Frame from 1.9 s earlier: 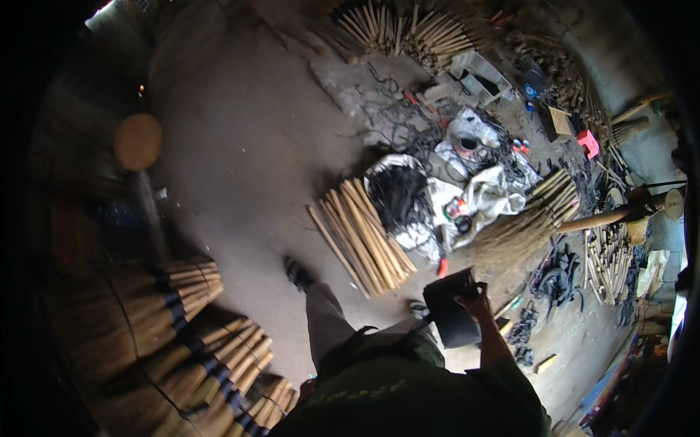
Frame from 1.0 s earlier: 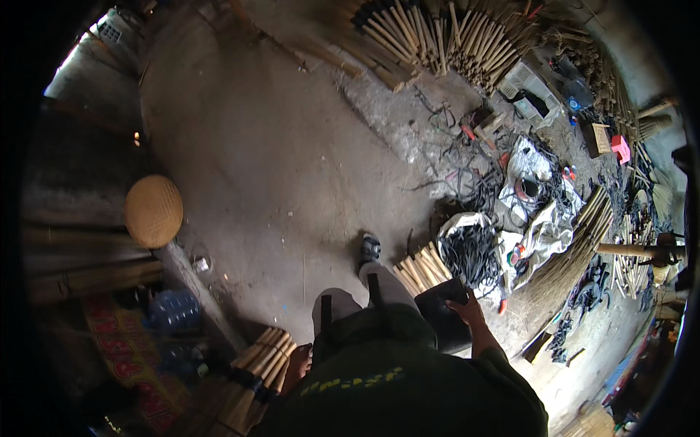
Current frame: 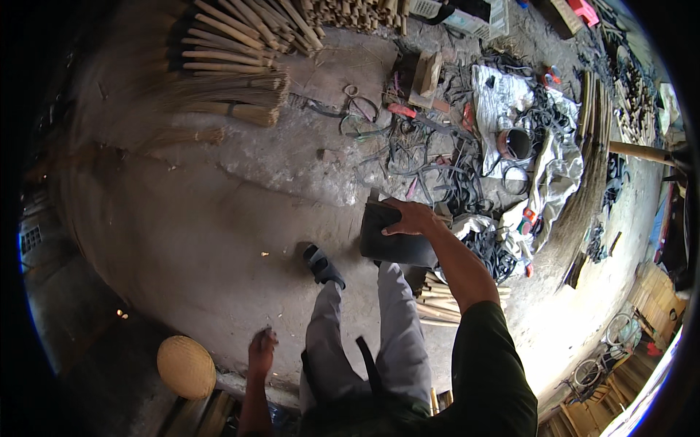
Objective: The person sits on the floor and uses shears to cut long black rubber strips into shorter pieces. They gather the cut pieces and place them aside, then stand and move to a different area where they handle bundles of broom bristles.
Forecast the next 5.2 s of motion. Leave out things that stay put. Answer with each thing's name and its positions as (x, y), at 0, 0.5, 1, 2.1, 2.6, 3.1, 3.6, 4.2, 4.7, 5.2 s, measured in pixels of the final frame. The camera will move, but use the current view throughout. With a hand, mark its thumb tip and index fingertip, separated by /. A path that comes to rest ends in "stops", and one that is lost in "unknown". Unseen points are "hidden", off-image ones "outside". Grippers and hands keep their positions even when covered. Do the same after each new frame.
small black stool: (396, 235) (388, 180) (392, 180) (392, 180) (392, 180) (392, 180) (390, 200) hidden hidden hidden
left hand: (271, 335)/(271, 331) (300, 350)/(297, 348) (302, 340)/(292, 346) (272, 267)/(263, 265) (238, 185)/(230, 200) (382, 140)/(376, 139) (379, 183)/(358, 181) (379, 158)/(371, 157) (436, 9)/outside (241, 111)/(239, 115)
right hand: (386, 236)/(388, 202) (389, 186)/(397, 163) (438, 299)/(441, 304) (446, 272)/(446, 283) (496, 235)/(485, 266) (536, 172)/(526, 181) (405, 219)/(411, 222) (457, 191)/(463, 191) (502, 79)/(506, 71) (436, 79)/(439, 70)

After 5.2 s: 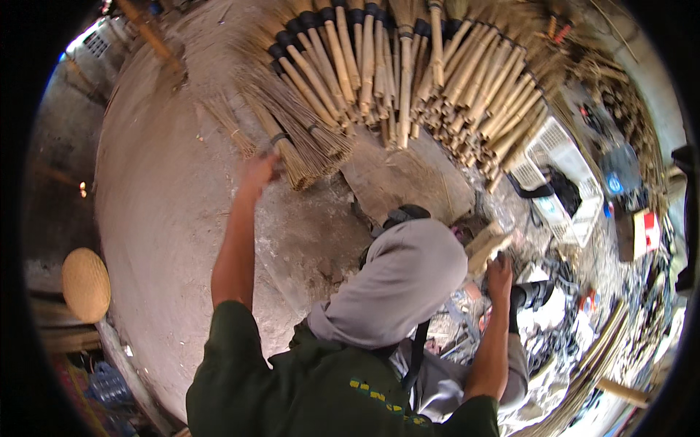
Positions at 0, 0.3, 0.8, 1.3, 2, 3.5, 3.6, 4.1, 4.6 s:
bundle of broom bristles: (297, 113) (297, 113) (280, 114) (275, 125) (446, 114) (490, 175) (489, 174) (481, 190) (514, 194)
left hand: (279, 150)/(277, 152) (315, 150)/(309, 159) (294, 140)/(305, 145) (304, 177)/(306, 180) (418, 189)/(402, 182) (424, 226)/(418, 220) (429, 224)/(421, 222) (417, 229)/(411, 225) (409, 227)/(406, 210)
right hand: (490, 261)/(498, 252) (482, 262)/(489, 254) (480, 263)/(486, 258) (478, 263)/(483, 258) (466, 230)/(467, 225) (453, 209)/(449, 207) (453, 209)/(448, 206) (485, 221)/(480, 222) (464, 184)/(469, 188)

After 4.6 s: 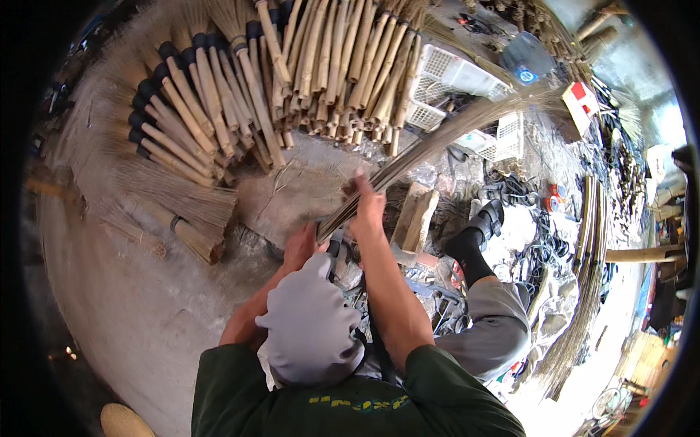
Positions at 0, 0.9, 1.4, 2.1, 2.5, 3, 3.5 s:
bundle of broom bristles: (416, 153) (247, 120) (276, 163) (284, 169) (280, 155) (348, 90) (356, 124)
left hand: (328, 242)/(316, 227) (294, 155)/(296, 166) (303, 215)/(311, 217) (307, 221)/(311, 224) (304, 221)/(313, 225) (197, 252)/(209, 252) (207, 217)/(208, 228)
right hand: (354, 175)/(365, 172) (308, 235)/(324, 197) (312, 236)/(310, 236) (318, 234)/(320, 233) (321, 233)/(326, 235) (366, 220)/(372, 222) (367, 235)/(373, 237)

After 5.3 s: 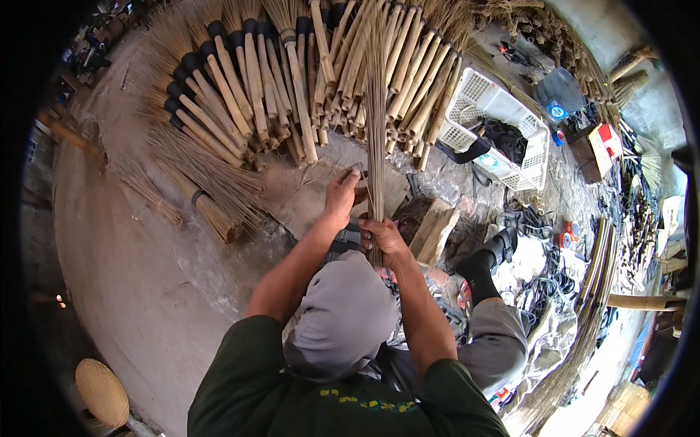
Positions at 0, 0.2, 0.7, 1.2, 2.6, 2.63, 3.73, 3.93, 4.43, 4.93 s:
bundle of broom bristles: (376, 142) (377, 145) (378, 150) (393, 148) (382, 142) (379, 142) (307, 134) (254, 129) (277, 135) (350, 131)
left hand: (358, 169)/(365, 171) (363, 177)/(366, 183) (336, 162)/(337, 163) (232, 164)/(234, 159) (333, 207)/(332, 210) (332, 204)/(332, 207) (343, 160)/(344, 160) (287, 153)/(291, 157) (324, 165)/(326, 177) (242, 213)/(248, 227)
right hand: (360, 222)/(364, 225) (362, 224)/(365, 229) (364, 231)/(369, 233) (393, 237)/(397, 238) (374, 235)/(380, 231) (373, 235)/(379, 231) (341, 239)/(349, 212) (349, 239)/(359, 212) (336, 230)/(350, 225) (367, 245)/(376, 251)

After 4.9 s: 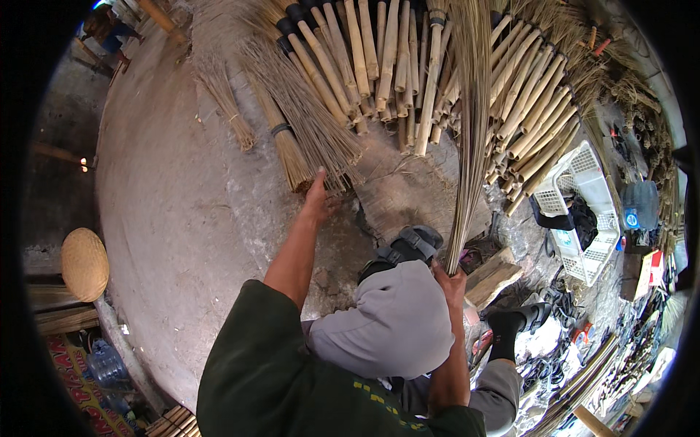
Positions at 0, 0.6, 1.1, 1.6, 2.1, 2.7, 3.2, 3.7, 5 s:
bundle of broom bristles: (471, 147) (468, 147) (461, 142) (475, 130) (414, 126) (382, 143) (406, 162) (478, 198) (475, 95)
thin bunch of broom bristles: hidden (312, 132) (299, 138) (327, 152) (359, 164) hidden hidden hidden hidden
left hand: (323, 168)/(319, 183) (345, 167)/(351, 173) (322, 180)/(329, 194) (360, 204)/(367, 223) (419, 239)/(422, 240) (423, 261)/(423, 258) (343, 133)/(356, 152) (333, 139)/(337, 144) (462, 151)/(450, 147)
right hand: (435, 263)/(439, 271) (435, 268)/(437, 278) (431, 265)/(436, 274) (435, 251)/(437, 262) (417, 221)/(425, 224) (411, 230)/(418, 225) (436, 264)/(440, 259) (500, 328)/(504, 321) (432, 223)/(458, 196)

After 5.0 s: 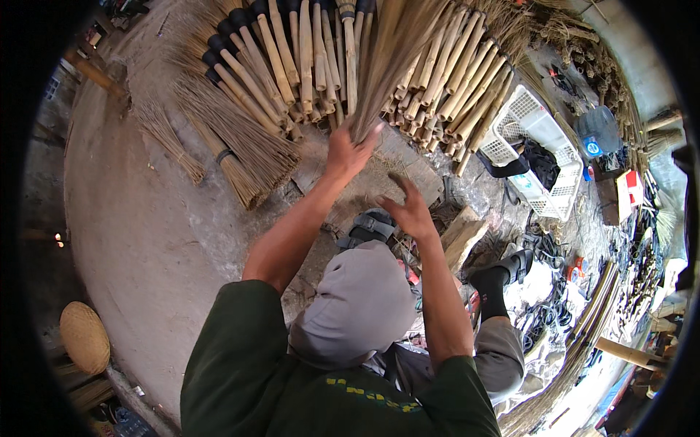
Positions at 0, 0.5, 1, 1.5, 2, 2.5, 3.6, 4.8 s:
bundle of broom bristles: (383, 71) (345, 91) (345, 99) (348, 116) (357, 142) (358, 144) (427, 120) (318, 111)
left hand: (383, 126)/(373, 126) (390, 150)/(385, 159) (384, 168)/(378, 176) (374, 179)/(376, 186) (369, 192)/(371, 197) (365, 197)/(367, 200) (265, 163)/(253, 174) (372, 158)/(372, 171)
right hand: (378, 201)/(398, 170) (365, 226)/(373, 217) (360, 232)/(367, 229) (364, 215)/(372, 208) (372, 210)/(370, 211) (374, 214)/(374, 214) (411, 226)/(415, 235) (360, 217)/(376, 209)

